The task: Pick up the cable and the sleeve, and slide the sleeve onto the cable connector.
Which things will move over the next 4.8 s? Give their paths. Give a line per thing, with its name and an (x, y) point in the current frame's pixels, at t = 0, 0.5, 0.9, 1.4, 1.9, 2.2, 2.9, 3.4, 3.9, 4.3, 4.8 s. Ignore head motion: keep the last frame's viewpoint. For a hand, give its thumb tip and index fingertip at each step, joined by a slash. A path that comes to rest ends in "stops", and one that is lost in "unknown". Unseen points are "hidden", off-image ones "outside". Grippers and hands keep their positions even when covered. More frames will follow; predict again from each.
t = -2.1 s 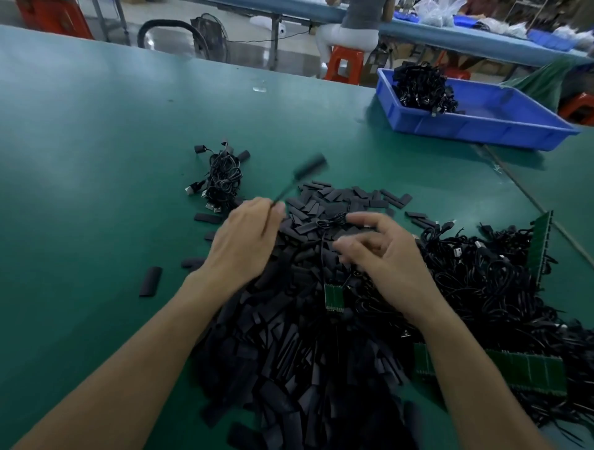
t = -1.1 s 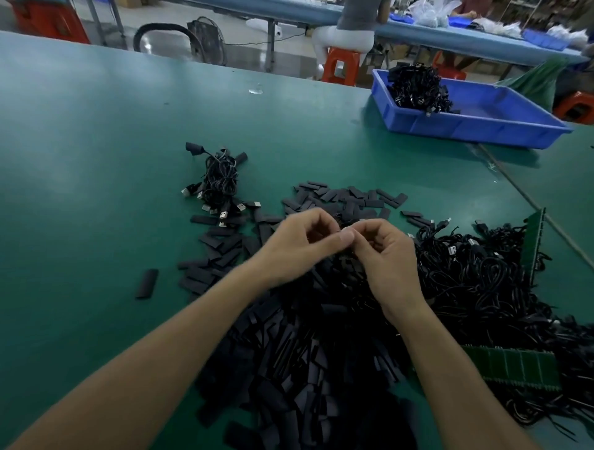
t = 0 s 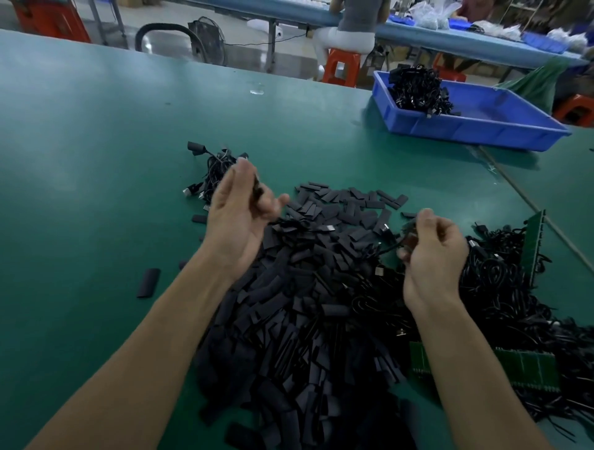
black USB cable with small circuit board: (257, 193) (279, 216) (283, 222) (286, 221) (286, 223) (292, 231) (299, 235) (298, 234) (299, 243) stops
flat black sleeve: hidden hidden hidden hidden (325, 271) (330, 250) (338, 235) (333, 233) (327, 240) (322, 242) (329, 240)
left hand: (247, 161)/(266, 183) (279, 214)/(294, 205) (288, 224)/(299, 200) (290, 222)/(295, 210) (290, 223)/(296, 213) (292, 229)/(303, 221) (294, 231)/(306, 227) (293, 231)/(305, 227) (295, 240)/(306, 233) (301, 244)/(298, 236) (305, 230)/(300, 251)
right hand: (424, 211)/(419, 220) (314, 271)/(315, 259) (321, 281)/(322, 253) (312, 258)/(314, 256) (316, 277)/(309, 264) (325, 257)/(324, 240) (333, 238)/(334, 227) (327, 235)/(331, 223) (322, 250)/(322, 233) (316, 250)/(315, 232) (320, 242)/(324, 229)

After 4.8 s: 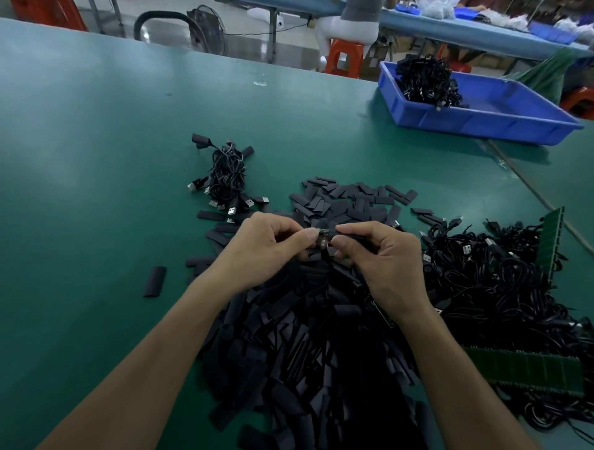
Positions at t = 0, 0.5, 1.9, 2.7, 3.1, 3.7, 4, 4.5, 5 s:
black USB cable with small circuit board: (314, 241) (313, 244) (313, 252) (260, 174) (236, 180) stops
flat black sleeve: (350, 239) (344, 242) (333, 227) (271, 101) (217, 128) (210, 133) stops
black USB cable with small circuit board: hidden hidden hidden (363, 312) (366, 304) (356, 220) (323, 175) (277, 253) (283, 253)
flat black sleeve: hidden hidden hidden hidden hidden hidden hidden (355, 262) (340, 248)
left hand: (318, 227)/(311, 249) (314, 233)/(313, 252) (324, 239)/(324, 253) (269, 163)/(275, 202) (239, 157)/(228, 153) (358, 193)/(358, 218) (340, 157)/(340, 183) (284, 214)/(286, 241) (299, 225)/(296, 236)
right hand: (333, 239)/(337, 226) (329, 247)/(330, 230) (336, 230)/(347, 215) (355, 229)/(355, 219) (354, 327)/(341, 285) (360, 217)/(354, 202) (356, 196)/(364, 179) (336, 271)/(342, 268) (326, 254)/(329, 239)

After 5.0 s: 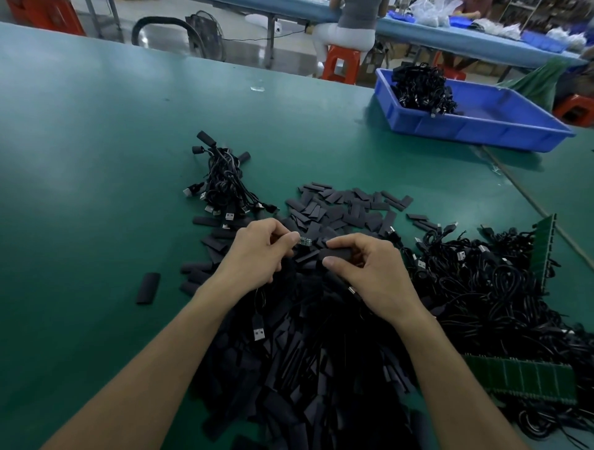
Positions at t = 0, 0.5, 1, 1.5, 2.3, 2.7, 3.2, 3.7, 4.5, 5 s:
black USB cable with small circuit board: (278, 260) (288, 259) (293, 259) (293, 260) (296, 262) (296, 262) (297, 264) (299, 264) (308, 267) (307, 255)
flat black sleeve: (336, 254) (357, 246) (358, 243) (357, 246) (350, 247) (350, 247) (346, 247) (344, 246) (327, 235) (343, 220)
left hand: (295, 231)/(292, 242) (306, 226)/(303, 242) (315, 226)/(309, 246) (313, 227)/(311, 245) (315, 235)/(323, 243) (317, 240)/(315, 243) (313, 246)/(319, 248) (317, 247)/(320, 241) (325, 252)/(306, 247) (319, 235)/(315, 240)
right hand: (322, 260)/(325, 245) (339, 243)/(343, 233) (343, 239)/(345, 230) (334, 245)/(340, 232) (331, 249)/(335, 236) (336, 244)/(338, 235) (331, 249)/(334, 234) (329, 247)/(333, 230) (329, 234)/(334, 216) (359, 212)/(365, 208)

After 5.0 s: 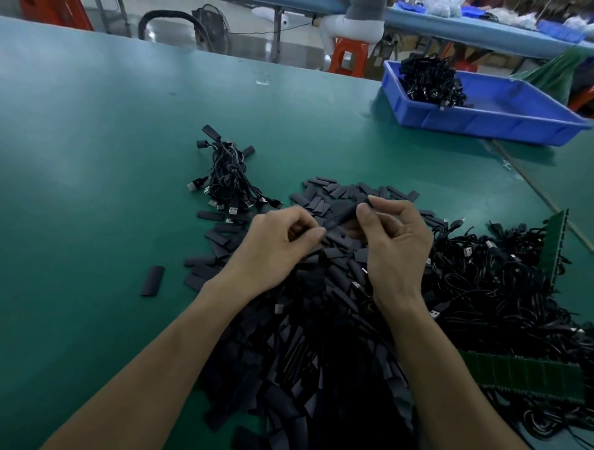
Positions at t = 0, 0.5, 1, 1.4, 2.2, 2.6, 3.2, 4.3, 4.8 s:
black USB cable with small circuit board: (308, 249) (237, 180) hidden hidden hidden hidden hidden hidden hidden
green circuit board strip with attached cables: (554, 243) (554, 243) (554, 243) (554, 243) (534, 213) (505, 164) (483, 148) (437, 169) (395, 195)
black USB cable with small circuit board: hidden hidden hidden hidden hidden hidden hidden (381, 202) (366, 220)
left hand: (321, 229)/(317, 233) (238, 130)/(229, 147) (326, 208)/(327, 210) (334, 244)/(329, 241) (332, 245)/(329, 247) (332, 245)/(328, 244) (352, 245)/(340, 226) (402, 184)/(419, 189) (389, 210)/(382, 205)
right hand: (362, 206)/(368, 201) (335, 263)/(332, 258) (362, 249)/(350, 243) (453, 214)/(437, 203) (517, 239)/(494, 218) (530, 179)/(509, 148) (501, 159)/(522, 116) (424, 153)/(426, 148) (374, 194)/(377, 190)

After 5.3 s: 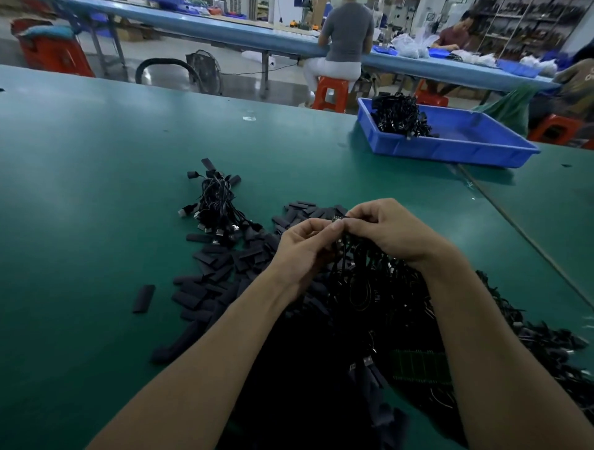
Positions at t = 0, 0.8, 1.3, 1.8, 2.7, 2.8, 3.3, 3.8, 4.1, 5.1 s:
green circuit board strip with attached cables: (357, 223) (422, 161) (396, 252) (413, 273) stops
black USB cable with small circuit board: (335, 243) (304, 216) (267, 217) (275, 236) (277, 253) (277, 254) (281, 245) (292, 242) (292, 242) (293, 250)
flat black sleeve: hidden hidden hidden hidden (314, 275) (313, 279) (321, 252) (336, 236) (333, 235) (325, 242)
left hand: (343, 227)/(339, 234) (302, 182)/(307, 190) (271, 200)/(279, 182) (276, 225)/(284, 219) (283, 253)/(282, 242) (283, 253)/(282, 242) (285, 244)/(286, 234) (297, 239)/(298, 231) (297, 237)/(300, 233) (301, 242)/(294, 243)
right hand: (338, 224)/(340, 232) (422, 145)/(422, 144) (370, 273)/(373, 266) (318, 263)/(323, 255) (298, 280)/(298, 273) (298, 288)/(295, 275) (306, 258)/(311, 241) (323, 236)/(325, 227) (317, 238)/(324, 224) (311, 246)/(313, 234)

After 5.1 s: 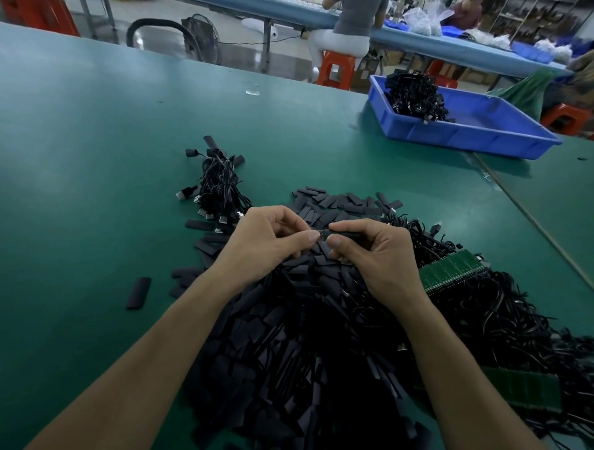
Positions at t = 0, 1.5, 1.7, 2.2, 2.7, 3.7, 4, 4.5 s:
green circuit board strip with attached cables: (444, 273) (444, 273) (444, 273) (444, 273) (444, 273) (399, 274) (395, 237) (394, 236)
black USB cable with small circuit board: (307, 243) (303, 247) (303, 248) (303, 244) (304, 242) (241, 181) (245, 191) (245, 191)
flat black sleeve: (344, 237) (342, 239) (338, 236) (331, 220) (325, 211) hidden hidden hidden
left hand: (316, 235)/(308, 235) (313, 236)/(312, 248) (314, 234)/(314, 248) (315, 231)/(319, 240) (317, 231)/(321, 239) (245, 170)/(234, 165) (357, 240)/(357, 226) (366, 245)/(356, 241)
right hand: (328, 240)/(331, 227) (324, 241)/(327, 228) (321, 241)/(329, 216) (325, 228)/(343, 203) (323, 217)/(332, 199) (381, 300)/(370, 261) (368, 237)/(366, 240) (364, 249)/(369, 236)

